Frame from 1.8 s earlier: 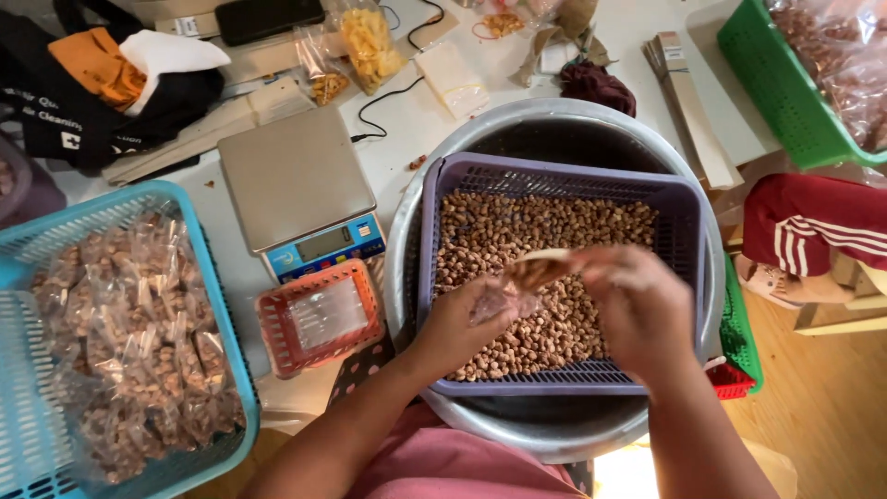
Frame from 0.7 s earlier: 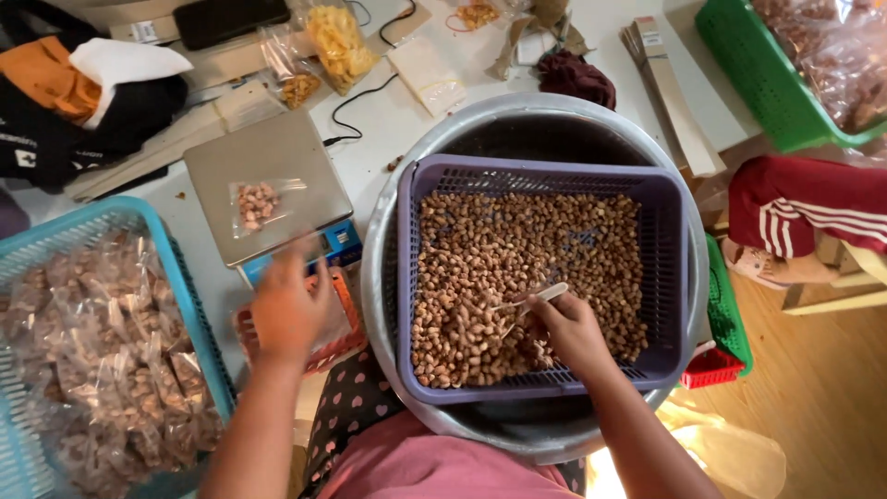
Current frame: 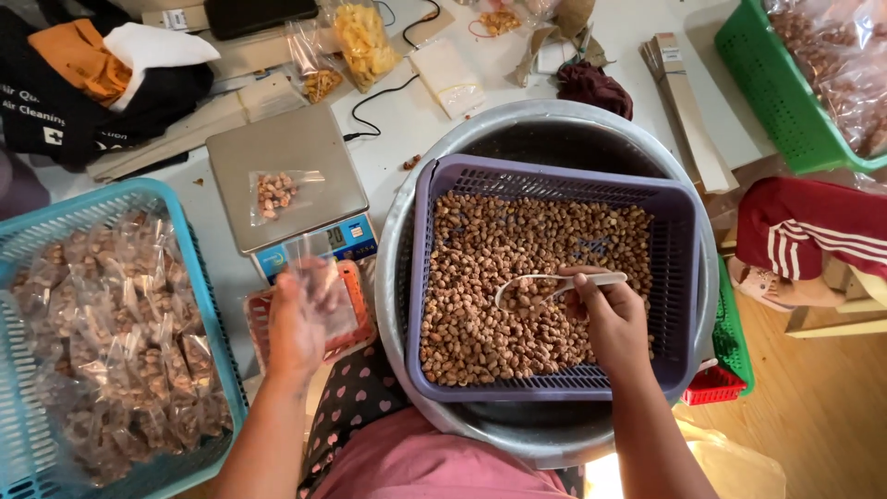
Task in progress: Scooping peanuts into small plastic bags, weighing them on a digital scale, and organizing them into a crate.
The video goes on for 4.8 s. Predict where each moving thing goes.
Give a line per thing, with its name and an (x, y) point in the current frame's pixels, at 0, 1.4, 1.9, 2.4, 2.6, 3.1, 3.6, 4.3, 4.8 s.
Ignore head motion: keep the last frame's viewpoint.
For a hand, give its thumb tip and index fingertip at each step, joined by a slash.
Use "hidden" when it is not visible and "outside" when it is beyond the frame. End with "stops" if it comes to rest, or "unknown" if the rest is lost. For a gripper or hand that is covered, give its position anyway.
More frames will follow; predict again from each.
white plastic spoon with orange flower: (554, 286) (554, 280) (572, 303) (575, 322) (577, 319) (574, 322) (582, 318) (581, 321) hidden
small clear peanut bag: (280, 194) (280, 194) (280, 194) (281, 215) (333, 249) (466, 315) (374, 267) (302, 270) (70, 405)
small clear peanut bag: (316, 277) (498, 303) (354, 189) (258, 161) (258, 161) (258, 161) (258, 161) (289, 281) (63, 415)
left hand: (297, 273)/(322, 267) (509, 329)/(500, 311) (370, 192)/(381, 195) (309, 221)/(293, 217) (324, 260)/(303, 227) (457, 298)/(474, 282) (359, 258)/(380, 260) (273, 259)/(244, 239) outside/(18, 386)
right hand: (577, 276)/(560, 272) (581, 284)/(564, 282) (592, 296)/(583, 294) (595, 315)/(582, 314) (595, 314)/(582, 314) (593, 317)/(579, 315) (604, 314)/(592, 308) (598, 319)/(595, 311) unknown

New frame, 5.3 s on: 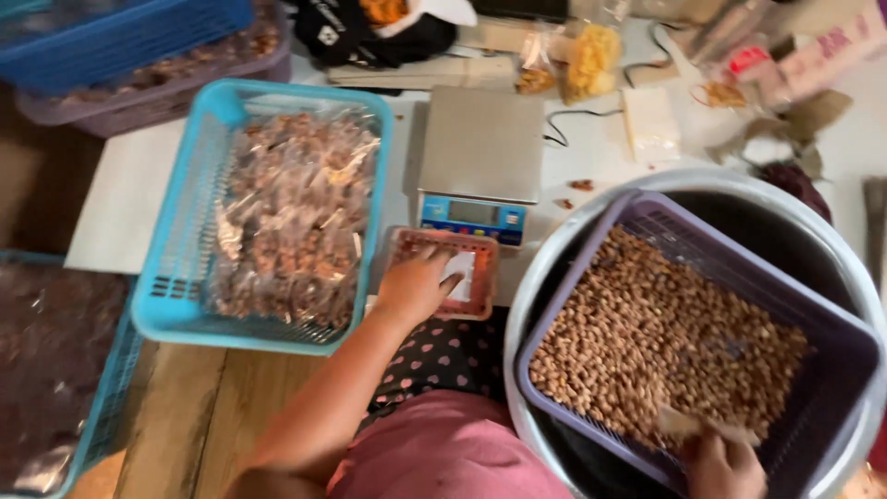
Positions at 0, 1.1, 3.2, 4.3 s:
white plastic spoon with orange flower: hidden (773, 368) (693, 395) (748, 405)
small clear peanut bag: hidden (622, 352) (469, 167) (469, 167)
left hand: (453, 276)/(452, 253) (648, 376)/(642, 371) unknown

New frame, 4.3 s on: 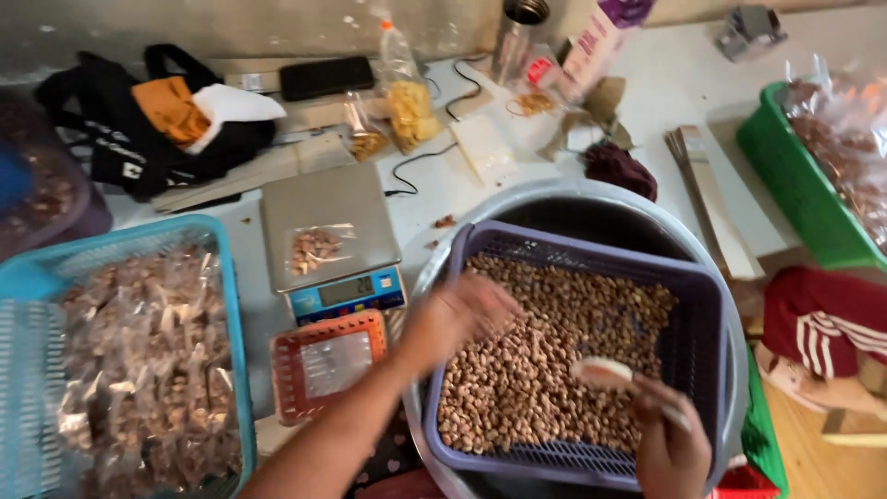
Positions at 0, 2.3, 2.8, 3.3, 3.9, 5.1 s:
white plastic spoon with orange flower: (626, 381) hidden hidden (595, 396) (525, 329) (631, 326)
small clear peanut bag: (317, 248) (349, 280) (91, 416) hidden hidden hidden
small clear peanut bag: (488, 308) (342, 290) (86, 426) hidden hidden hidden
left hand: (487, 305)/(503, 303) (339, 275)/(306, 243) (98, 412)/(73, 393) (202, 374)/(178, 347) (334, 330)/(337, 330) (538, 375)/(555, 351)

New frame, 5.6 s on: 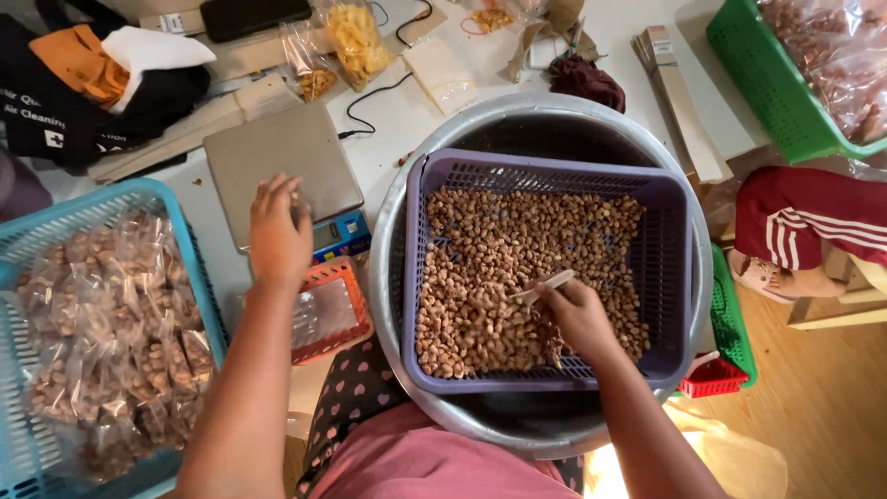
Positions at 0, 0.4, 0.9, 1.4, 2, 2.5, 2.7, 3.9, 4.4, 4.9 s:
white plastic spoon with orange flower: (534, 292) (542, 275) (542, 279) (578, 246) (607, 306) (595, 320) (594, 317) (593, 320) (583, 307) (572, 293)
small clear peanut bag: (291, 205) (284, 205) (284, 205) (284, 205) (282, 213) (281, 220) (360, 232) (260, 178) outside hidden
small clear peanut bag: hidden hidden (295, 275) (475, 303) (290, 151) (256, 169) (256, 169) (255, 166) outside hidden
left hand: (309, 209)/(294, 182) (324, 318)/(317, 301) (292, 257)/(312, 237) (492, 317)/(491, 305) (325, 149)/(328, 143) (311, 216)/(301, 210) (334, 225)/(337, 221) (294, 185)/(287, 162) outside (70, 296)/outside
right hand: (542, 286)/(535, 295) (563, 264)/(553, 267) (564, 266)/(552, 268) (604, 250)/(591, 254) (627, 321)/(621, 306) (618, 325)/(609, 316) stops

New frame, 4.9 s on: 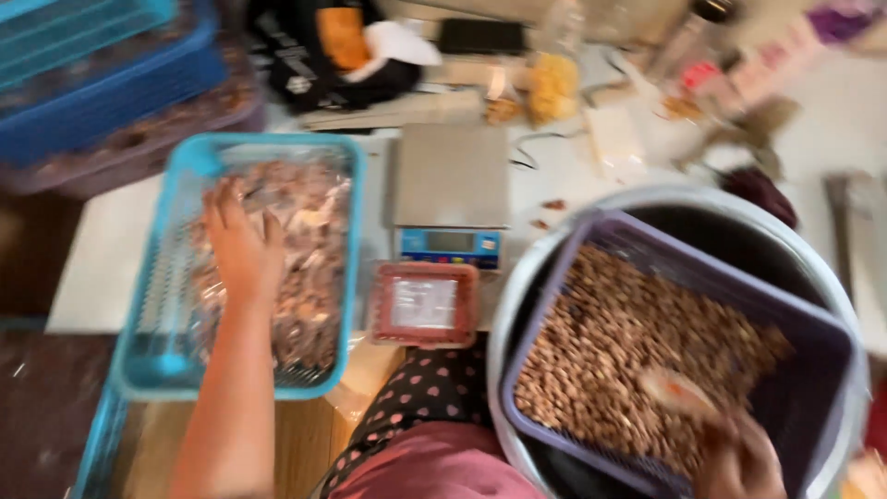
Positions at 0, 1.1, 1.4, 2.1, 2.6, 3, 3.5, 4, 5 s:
white plastic spoon with orange flower: (696, 402) (645, 357) (706, 351) (675, 355) (646, 373) (655, 367) (678, 376) (694, 381) (715, 413)
small clear peanut bag: hidden (477, 282) (599, 348) (616, 324) (468, 202) (468, 202) (468, 202) (468, 202) (450, 202)
small clear peanut bag: hidden hidden hidden hidden hidden hidden (460, 268) (608, 375) (428, 170)
left hand: (268, 214)/(236, 178) (483, 274)/(503, 261) (600, 371)/(595, 369) (608, 323)/(632, 327) (478, 257)/(478, 229) (426, 297)/(428, 292) (475, 261)/(492, 268) (618, 403)/(625, 379) (467, 202)/(463, 197)
right hand: (709, 458)/(707, 445) (673, 359)/(658, 349) (742, 352)/(725, 343) (692, 366)/(684, 362) (651, 365)/(640, 379) (679, 362)/(669, 376) (708, 374)/(691, 368) (716, 394)/(700, 378) (747, 423)/(728, 407)

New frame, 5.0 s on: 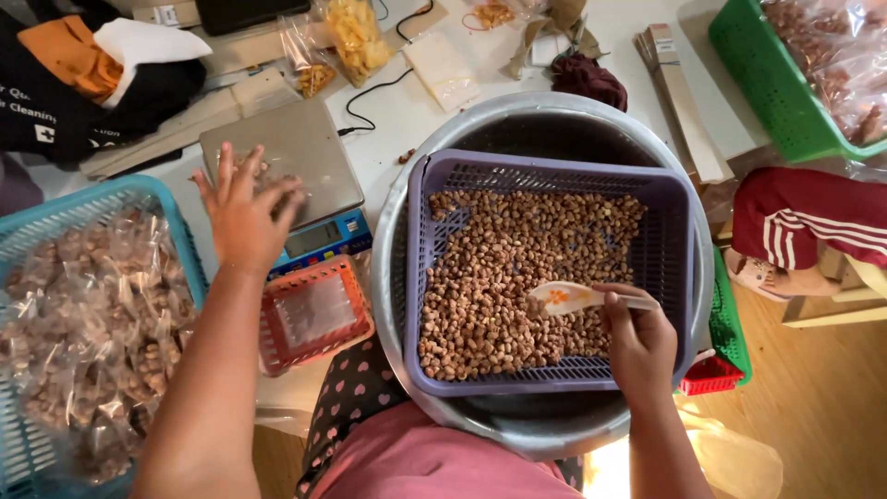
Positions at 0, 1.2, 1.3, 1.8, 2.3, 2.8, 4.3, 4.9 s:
white plastic spoon with orange flower: (589, 298) (600, 281) (600, 281) (630, 295) (629, 309) (638, 319) (618, 300) (622, 291)
small clear peanut bag: (284, 197) (507, 318) (503, 319) (286, 240) (231, 186) stops
small clear peanut bag: (252, 169) (252, 169) (252, 169) (252, 169) (328, 191) (499, 323) (263, 206) (496, 292)
left hand: (300, 190)/(294, 186) (512, 357)/(511, 297) (509, 359)/(508, 295) (306, 227)/(314, 216) (335, 184)/(314, 159) (487, 311)/(496, 287) (273, 186)/(280, 177) (482, 299)/(512, 246)
right hand: (615, 295)/(598, 288) (628, 277)/(613, 266) (633, 275)/(616, 262) (662, 289)/(653, 282) (656, 306)/(647, 301) (665, 315)/(652, 308) (649, 301)/(634, 294) (651, 291)/(636, 284)

